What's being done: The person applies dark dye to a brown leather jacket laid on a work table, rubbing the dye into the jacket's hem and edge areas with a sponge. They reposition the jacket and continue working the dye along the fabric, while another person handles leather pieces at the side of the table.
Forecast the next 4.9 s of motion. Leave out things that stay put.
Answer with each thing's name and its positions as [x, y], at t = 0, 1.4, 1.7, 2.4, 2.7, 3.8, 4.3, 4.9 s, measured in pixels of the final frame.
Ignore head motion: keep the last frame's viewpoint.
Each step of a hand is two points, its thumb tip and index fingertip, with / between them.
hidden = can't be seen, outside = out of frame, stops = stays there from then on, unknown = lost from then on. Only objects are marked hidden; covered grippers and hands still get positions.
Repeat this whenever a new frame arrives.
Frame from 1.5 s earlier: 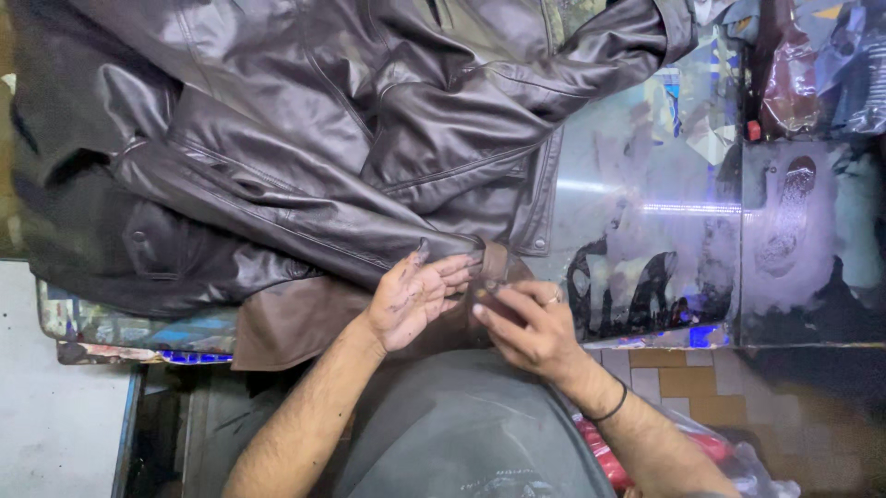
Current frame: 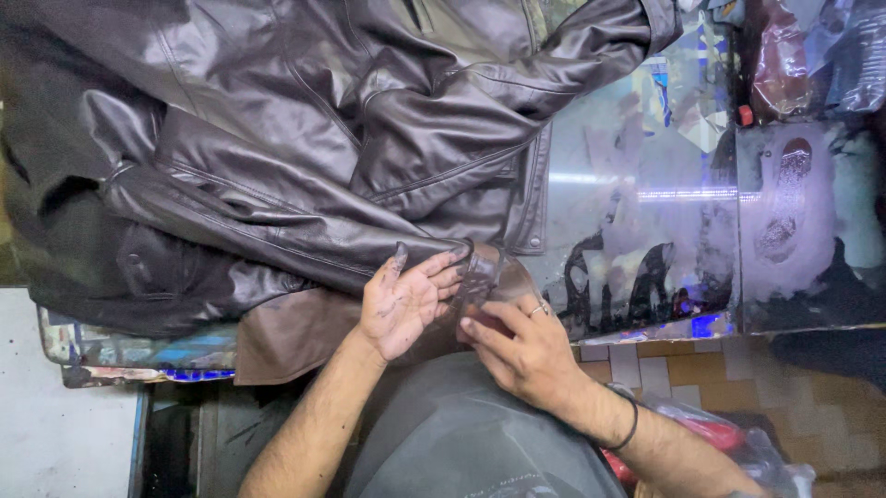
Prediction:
dark dye sponge: [482, 325] [535, 268] [527, 308] [523, 286] [522, 292] [557, 298] [541, 293] [536, 284]
dark brown leather jacket: [318, 152] [327, 159] [332, 157] [345, 150] [341, 145] [325, 150] [306, 164] [311, 161]
left hand: [400, 249]/[467, 253] [442, 278]/[460, 262] [431, 274]/[460, 252] [398, 268]/[452, 246] [397, 263]/[453, 242] [431, 306]/[427, 288] [450, 304]/[451, 285] [454, 309]/[461, 265]
right hand: [480, 340]/[467, 319] [535, 296]/[546, 270] [522, 326]/[521, 310] [505, 316]/[501, 296] [503, 320]/[499, 297] [585, 301]/[573, 277] [567, 290]/[544, 265] [544, 286]/[546, 258]

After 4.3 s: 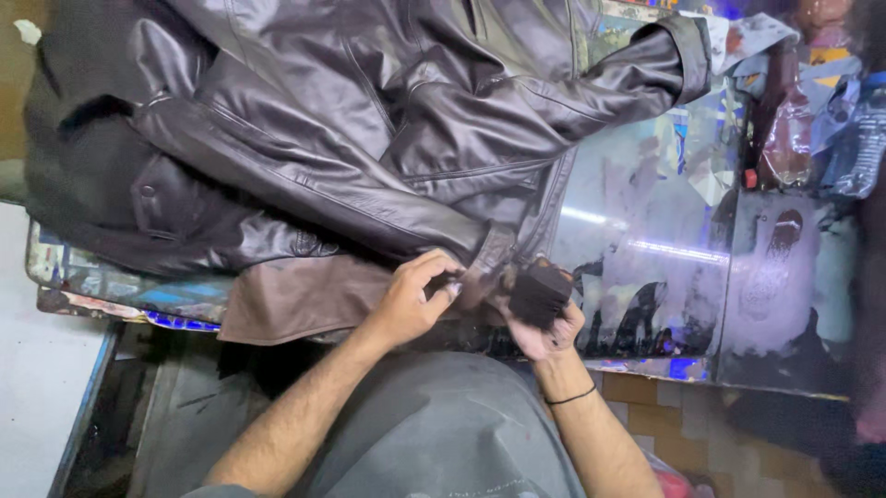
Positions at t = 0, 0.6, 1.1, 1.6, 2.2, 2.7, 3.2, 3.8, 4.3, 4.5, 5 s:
dark dye sponge: [540, 295] [534, 288] [523, 243] [487, 244] [524, 242] [475, 309] [516, 253] [489, 247] [522, 239] [499, 255] [474, 278]
left hand: [453, 287]/[457, 270] [455, 295]/[468, 255] [426, 253]/[455, 240] [417, 243]/[455, 230] [430, 244]/[459, 225] [413, 227]/[466, 205] [404, 220]/[465, 200] [401, 217]/[464, 198] [400, 218]/[460, 199] [403, 221]/[463, 204] [411, 212]/[466, 205]
right hand: [566, 296]/[547, 269] [542, 291]/[548, 266] [511, 263]/[514, 240] [485, 260]/[484, 237] [512, 265]/[513, 242] [478, 310]/[468, 294] [501, 280]/[497, 258] [487, 267]/[479, 245] [509, 263]/[500, 239] [504, 269]/[486, 250] [493, 297]/[466, 281]

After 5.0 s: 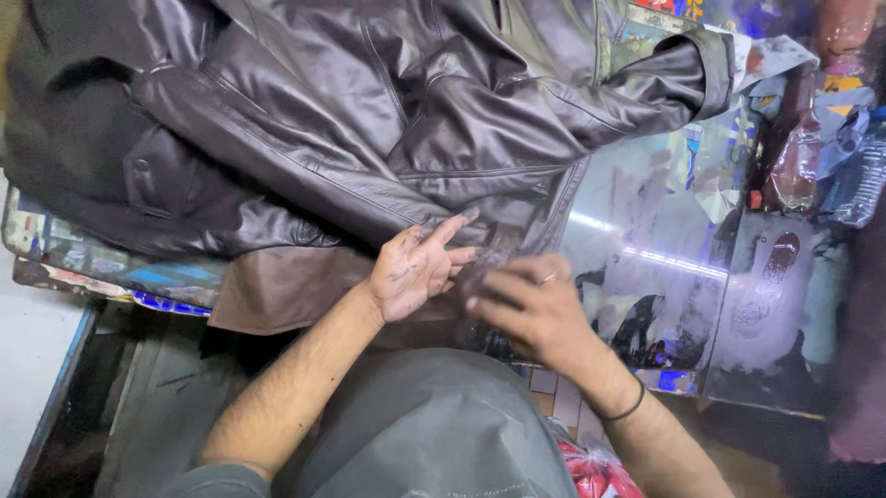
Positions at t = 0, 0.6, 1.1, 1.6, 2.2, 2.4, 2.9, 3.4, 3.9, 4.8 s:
dark dye sponge: [485, 295] [525, 249] [791, 317] [839, 288] [761, 336] [675, 365] [547, 370] [511, 364] [478, 289] [462, 262]
dark brown leather jacket: [357, 118] [362, 117] [430, 122] [461, 145] [451, 151] [429, 131] [372, 108] [327, 114] [308, 107] [304, 98]
left hand: [425, 222]/[478, 215] [427, 250]/[470, 234] [421, 328]/[429, 307] [451, 343]/[454, 319] [472, 347]/[490, 304] [465, 344]/[488, 290] [399, 290]/[468, 244] [392, 238]/[459, 235] [374, 215]/[451, 224] [369, 207]/[452, 214]
right hand: [502, 314]/[477, 297] [524, 278]/[510, 257] [774, 320]/[804, 311] [832, 288]/[859, 277] [764, 337]/[778, 318] [709, 384]/[698, 341] [576, 384]/[559, 350] [526, 372]/[544, 348] [464, 300]/[456, 277] [456, 282]/[446, 260]

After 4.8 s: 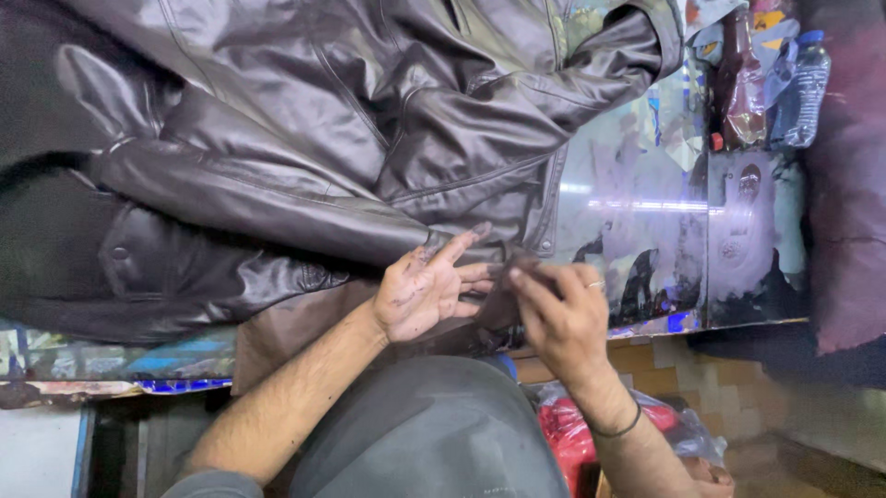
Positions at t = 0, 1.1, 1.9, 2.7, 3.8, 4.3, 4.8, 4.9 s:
dark dye sponge: [523, 273] [488, 344] [492, 346] [501, 349] [556, 373] [562, 402] [606, 343] [593, 348]
dark brown leather jacket: [330, 149] [335, 144] [329, 156] [338, 150] [331, 162] [351, 173] [372, 170] [372, 171]
left hand: [425, 243]/[491, 227] [417, 253]/[481, 236] [424, 233]/[488, 227] [429, 225]/[490, 219] [426, 352]/[444, 334] [487, 326]/[493, 292] [445, 387]/[444, 346] [456, 391]/[439, 355]
right hand: [519, 293]/[510, 276] [489, 371]/[469, 346] [486, 367]/[472, 346] [492, 357]/[490, 335] [578, 389]/[582, 361] [587, 412]/[578, 379] [632, 356]/[613, 319] [618, 357]/[604, 327]

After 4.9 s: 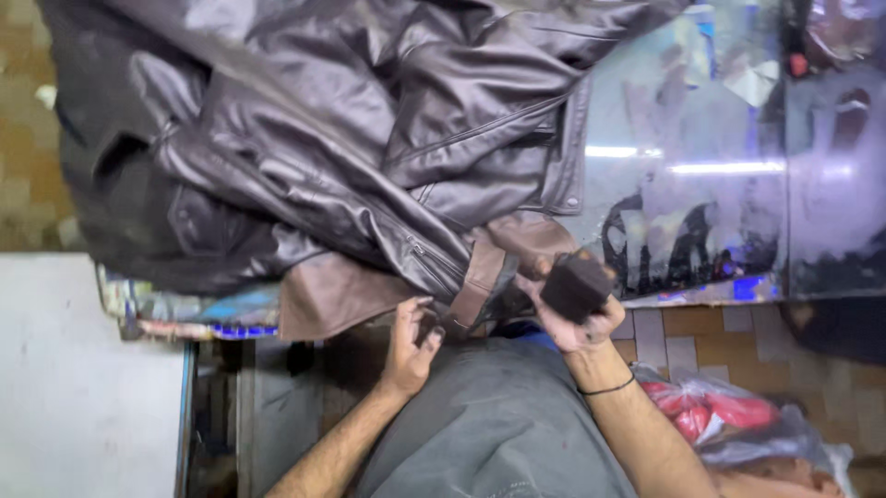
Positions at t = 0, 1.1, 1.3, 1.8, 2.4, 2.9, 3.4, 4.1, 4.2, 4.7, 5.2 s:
dark dye sponge: [576, 286] [586, 254] [550, 266] [537, 272] [556, 244] [573, 232] [544, 303] [542, 285] [552, 253] [547, 269] [532, 283]
dark brown leather jacket: [346, 118] [423, 124] [406, 125] [394, 131] [392, 134] [397, 135] [398, 141] [392, 146] [391, 147] [385, 148] [382, 144]
left hand: [440, 333]/[428, 299] [476, 265]/[502, 234] [462, 269]/[495, 234] [448, 263]/[485, 229] [457, 258]/[486, 230] [466, 254]/[495, 223] [462, 249]/[494, 217] [453, 257]/[493, 222] [453, 252]/[492, 218] [447, 250]/[489, 218] [445, 239]/[486, 211]
right hand: [603, 295]/[588, 263] [584, 274]/[587, 251] [554, 272]/[550, 257] [544, 278]/[536, 263] [555, 262]/[546, 247] [568, 250]/[565, 235] [550, 307]/[538, 291] [539, 296]/[532, 280] [540, 275]/[539, 263] [541, 286]/[535, 269] [534, 299]/[522, 285]

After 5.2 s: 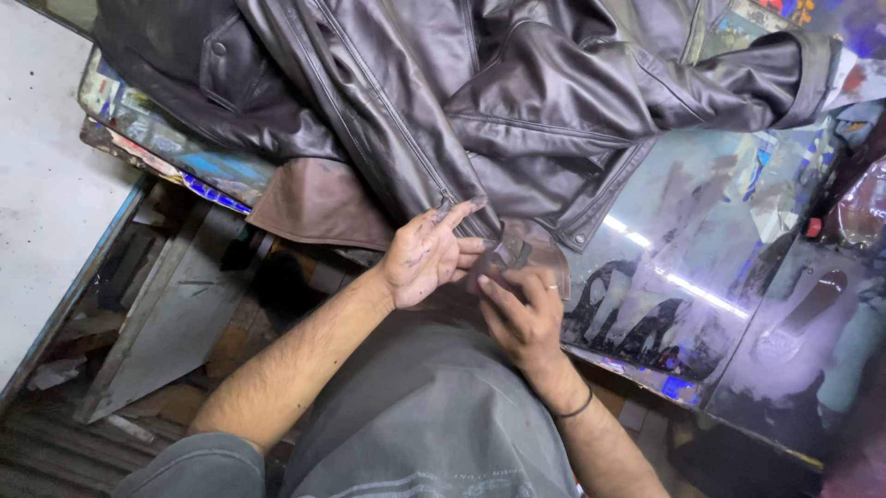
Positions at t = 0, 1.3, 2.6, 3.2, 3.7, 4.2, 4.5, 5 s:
dark dye sponge: [494, 282] [469, 297] [695, 283] [825, 376] [873, 335] [819, 358] [793, 356] [751, 324]
dark brown leather jacket: [429, 86] [434, 86] [455, 93] [515, 103] [508, 103] [567, 86] [456, 106] [445, 92]
left hand: [439, 203]/[486, 201] [441, 207]/[487, 207] [428, 269]/[455, 245] [443, 277]/[430, 260] [448, 274]/[444, 257] [455, 253]/[435, 245] [452, 232]/[426, 244] [425, 228]/[453, 255]
right hand: [488, 298]/[486, 279] [488, 330]/[463, 314] [687, 299]/[707, 287] [819, 373]/[840, 365] [859, 328]/[881, 323] [812, 358]/[837, 350] [808, 366]/[820, 357] [760, 335]/[770, 330]

